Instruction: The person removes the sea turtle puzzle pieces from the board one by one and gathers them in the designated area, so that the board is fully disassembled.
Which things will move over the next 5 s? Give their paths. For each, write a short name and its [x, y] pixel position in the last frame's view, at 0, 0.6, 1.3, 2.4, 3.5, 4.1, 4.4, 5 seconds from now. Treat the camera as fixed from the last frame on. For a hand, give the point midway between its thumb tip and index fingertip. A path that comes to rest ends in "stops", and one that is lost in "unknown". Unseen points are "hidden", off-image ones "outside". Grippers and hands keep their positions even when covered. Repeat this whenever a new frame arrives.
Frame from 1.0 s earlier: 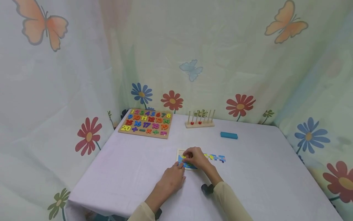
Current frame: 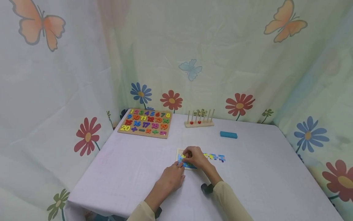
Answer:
blue and yellow puzzle piece: [181, 158] [181, 158] [182, 157] [187, 151] [201, 155] [204, 160] [205, 163] [206, 164]
right hand: [190, 157] [191, 156] [191, 155] [197, 149] [209, 153] [214, 159] [215, 161] [216, 162]

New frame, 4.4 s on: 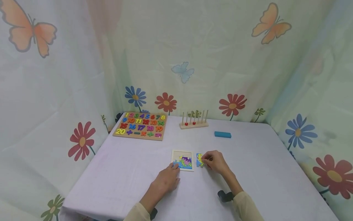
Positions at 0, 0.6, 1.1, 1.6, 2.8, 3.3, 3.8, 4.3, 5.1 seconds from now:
right hand: [210, 160] [211, 161] [209, 163] [209, 163] [189, 151] [189, 157] stops

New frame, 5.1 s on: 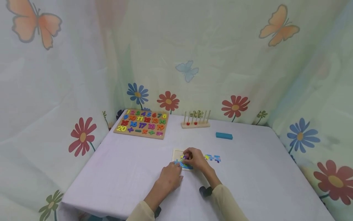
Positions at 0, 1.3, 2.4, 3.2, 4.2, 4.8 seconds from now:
yellow, green and purple puzzle piece: [184, 157] [184, 157] [189, 152] [204, 153] [210, 162] [209, 165]
right hand: [190, 157] [191, 155] [198, 150] [212, 149] [219, 159] [219, 161]

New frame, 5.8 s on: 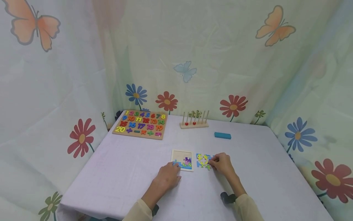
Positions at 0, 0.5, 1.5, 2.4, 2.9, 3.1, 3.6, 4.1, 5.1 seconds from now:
right hand: [218, 163] [218, 162] [203, 147] [193, 159] stops

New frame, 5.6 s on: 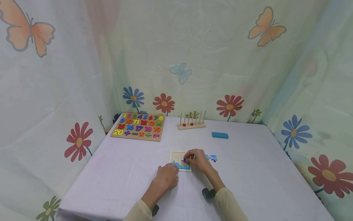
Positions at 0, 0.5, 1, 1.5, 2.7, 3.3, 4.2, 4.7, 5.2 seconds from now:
purple and blue puzzle piece: [186, 160] [186, 159] [186, 160] [185, 161] [201, 156] [209, 161] [217, 165] stops
right hand: [193, 160] [193, 158] [194, 159] [194, 159] [208, 155] [217, 159] [224, 163] [224, 163] [223, 166]

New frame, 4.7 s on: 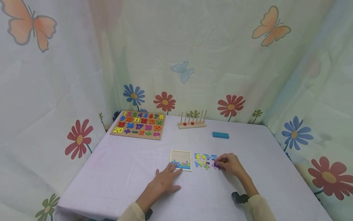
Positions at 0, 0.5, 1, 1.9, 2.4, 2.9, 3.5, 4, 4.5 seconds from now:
right hand: [224, 163] [223, 166] [219, 163] [208, 164] [208, 165] [212, 143] [183, 161] stops

